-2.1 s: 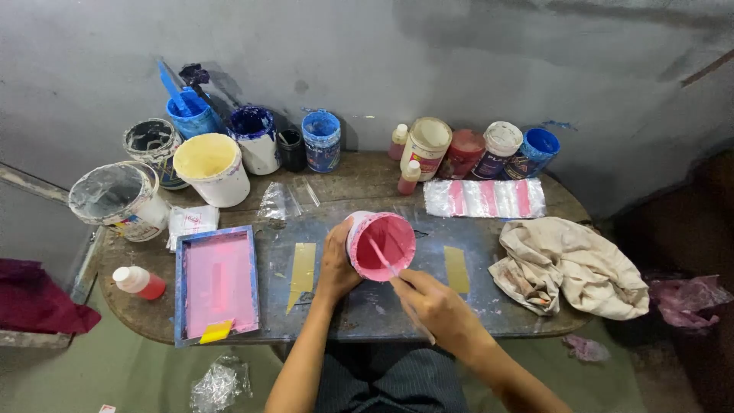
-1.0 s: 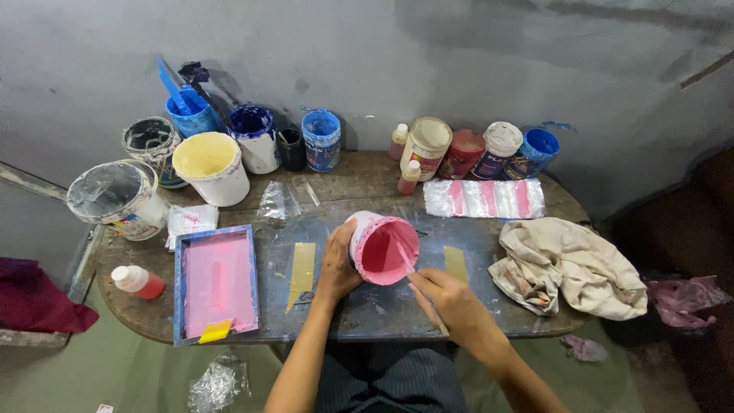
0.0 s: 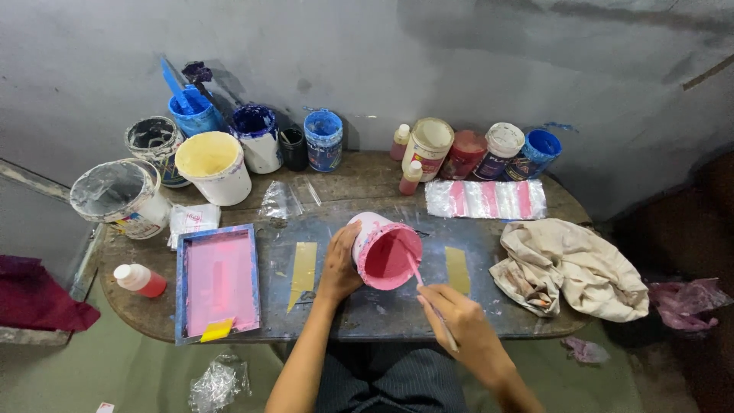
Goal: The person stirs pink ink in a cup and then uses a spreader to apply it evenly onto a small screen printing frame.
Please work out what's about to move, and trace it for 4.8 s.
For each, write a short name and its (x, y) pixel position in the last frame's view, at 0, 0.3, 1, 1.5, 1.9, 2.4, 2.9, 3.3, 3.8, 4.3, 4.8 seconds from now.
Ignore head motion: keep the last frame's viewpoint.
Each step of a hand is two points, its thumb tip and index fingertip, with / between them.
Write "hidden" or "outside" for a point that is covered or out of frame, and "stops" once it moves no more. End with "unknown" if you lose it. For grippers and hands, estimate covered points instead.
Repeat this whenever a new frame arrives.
white cup of pink ink: (387, 251) (386, 251) (379, 247) (374, 244) (375, 244) (378, 247) (384, 251) (385, 252) (376, 248) stops
thin stirring stick: (431, 301) (432, 304) (402, 305) (412, 289) (397, 288) (391, 288) (411, 296) (395, 305) (398, 307) (403, 298) (390, 307)
right hand: (422, 303)/(415, 291) (426, 310)/(418, 295) (393, 301)/(389, 310) (406, 280)/(401, 275) (392, 283)/(387, 288) (386, 286)/(379, 281) (404, 293)/(404, 296) (391, 304)/(393, 315) (392, 299)/(385, 294) (397, 293)/(392, 291) (383, 302)/(380, 306)

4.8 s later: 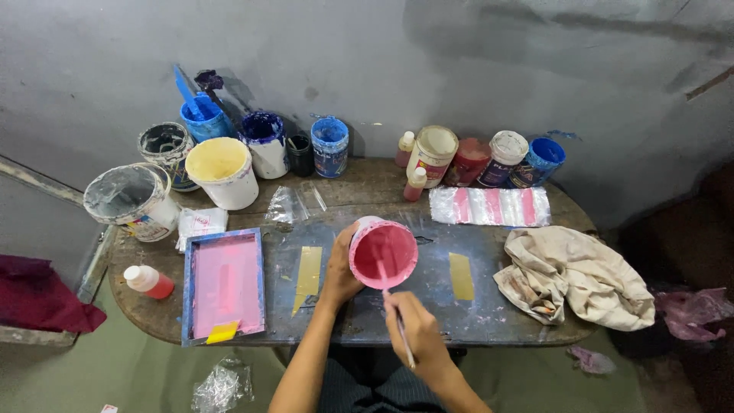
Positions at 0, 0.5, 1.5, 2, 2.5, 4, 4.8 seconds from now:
white cup of pink ink: (383, 252) (383, 253) (389, 256) (391, 258) (393, 260) (412, 249) (415, 247)
thin stirring stick: (395, 310) (413, 308) (417, 310) (411, 316) (424, 300) (439, 293) (454, 289)
left hand: (383, 268)/(358, 228) (385, 269)/(359, 227) (384, 270)/(364, 234) (382, 269)/(366, 236) (383, 268)/(370, 239) (390, 259)/(405, 215) (387, 258)/(410, 212)
right hand: (388, 305)/(385, 309) (408, 304)/(403, 296) (411, 307)/(405, 308) (404, 310)/(404, 321) (418, 300)/(412, 300) (431, 293)/(435, 299) (445, 290)/(442, 289)

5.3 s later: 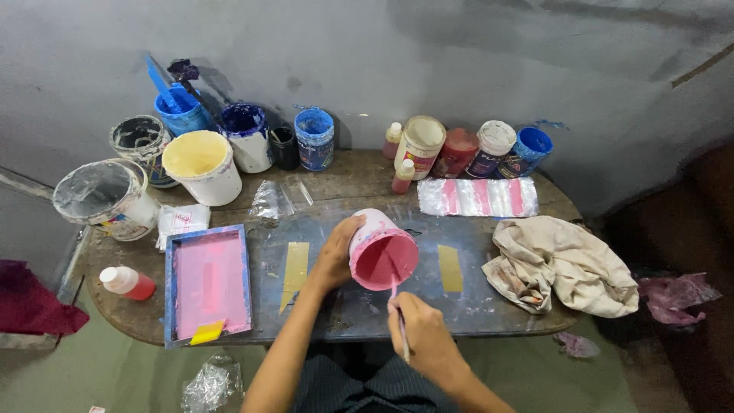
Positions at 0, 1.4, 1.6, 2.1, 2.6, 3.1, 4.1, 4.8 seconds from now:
white cup of pink ink: (382, 250) (364, 243) (363, 242) (367, 247) (372, 250) stops
thin stirring stick: (399, 312) (381, 291) (380, 289) (381, 293) (375, 305) (399, 312) (395, 320) (400, 314)
left hand: (371, 258)/(362, 223) (368, 259)/(342, 219) (369, 257)/(342, 217) (369, 261)/(344, 221) stops
right hand: (391, 310)/(392, 314) (374, 287)/(373, 284) (373, 283)/(373, 279) (373, 288)/(370, 288) (367, 302)/(365, 308) (394, 306)/(392, 306) (390, 314)/(384, 321) (393, 308)/(391, 318)

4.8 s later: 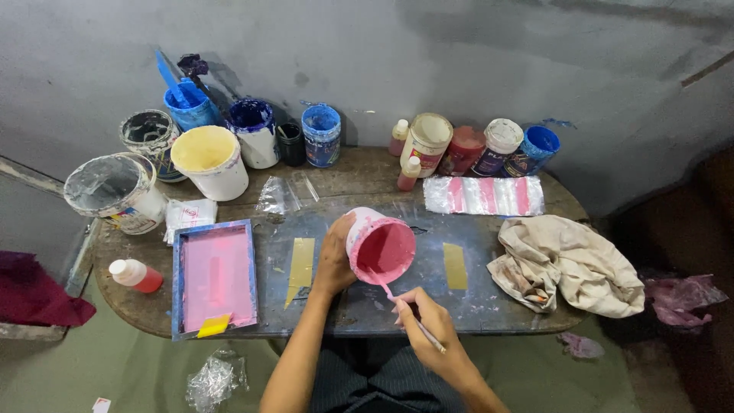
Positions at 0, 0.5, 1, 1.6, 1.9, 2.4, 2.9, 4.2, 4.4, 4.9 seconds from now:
thin stirring stick: (405, 310) (413, 300) (399, 317) (389, 319) (419, 301) (412, 302) (406, 296) (384, 306) (396, 286) (403, 293)
right hand: (399, 303)/(396, 313) (405, 295)/(400, 295) (393, 311)/(389, 318) (383, 315)/(384, 324) (412, 297)/(411, 307) (404, 300)/(403, 304) (397, 293)/(397, 296) (380, 312)/(377, 307) (387, 285)/(387, 287) (396, 292)/(398, 303)

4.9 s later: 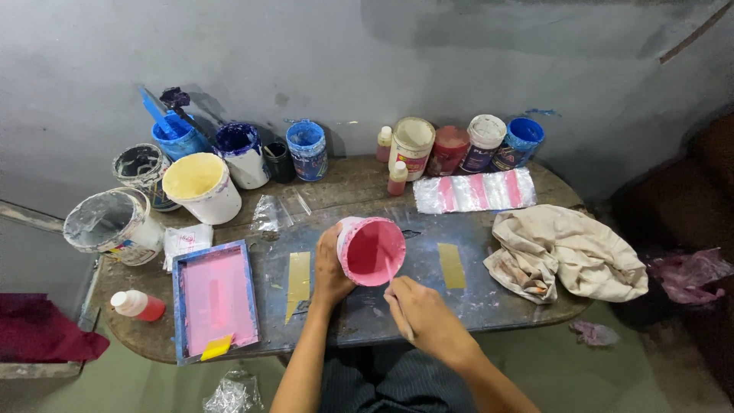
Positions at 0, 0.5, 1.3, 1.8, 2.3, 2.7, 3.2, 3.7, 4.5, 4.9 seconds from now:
white cup of pink ink: (372, 251) (370, 253) (369, 251) (365, 245) (348, 226) (354, 194) (356, 179) (360, 172) stops
thin stirring stick: (397, 296) (397, 285) (396, 295) (393, 289) (363, 250) (376, 187) (381, 170) (381, 159) stops
clear plastic sheet: (281, 211) (281, 211) (281, 211) (281, 211) (281, 211) (281, 211) (281, 211) (282, 211) (329, 255) (320, 261)
left hand: (372, 267)/(341, 229) (372, 267)/(338, 230) (370, 265)/(339, 229) (375, 265)/(338, 226) (370, 259)/(326, 218) (376, 222)/(333, 192) (378, 205)/(331, 181) (327, 214)/(295, 195) (368, 278)/(367, 277) (374, 296)/(364, 256)
right hand: (388, 296)/(392, 307) (387, 280)/(383, 288) (383, 291)/(389, 305) (383, 287)/(391, 301) (370, 315)/(383, 283) (382, 310)/(384, 294) (384, 306)/(387, 291) (384, 306)/(387, 291) (367, 263)/(375, 256) (357, 283)/(355, 279)

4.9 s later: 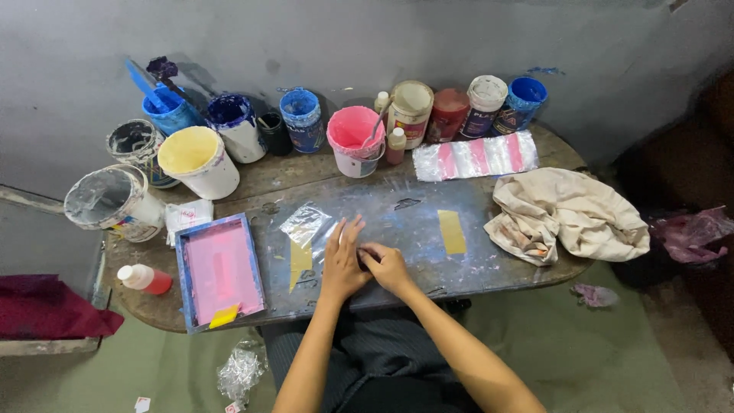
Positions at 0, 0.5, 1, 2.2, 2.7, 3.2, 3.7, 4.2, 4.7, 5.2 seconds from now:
clear plastic sheet: (320, 232) (323, 246) (358, 240) (359, 210) (359, 204) stops
left hand: (375, 264)/(363, 225) (365, 264)/(355, 242) (339, 247)/(328, 242) (352, 211)/(348, 204) (357, 217)/(341, 199) (363, 222)/(330, 199) (348, 224)/(332, 199) (351, 219)/(330, 200) (352, 219)/(326, 200) (354, 219)/(309, 205)
right hand: (358, 252)/(356, 248) (362, 252)/(359, 250) (400, 220)/(398, 218) (370, 219)/(366, 206) (375, 218)/(382, 198) (391, 212)/(406, 190) (346, 218)/(349, 195) (366, 217)/(369, 196) (392, 209)/(407, 187) (398, 206)/(426, 184)

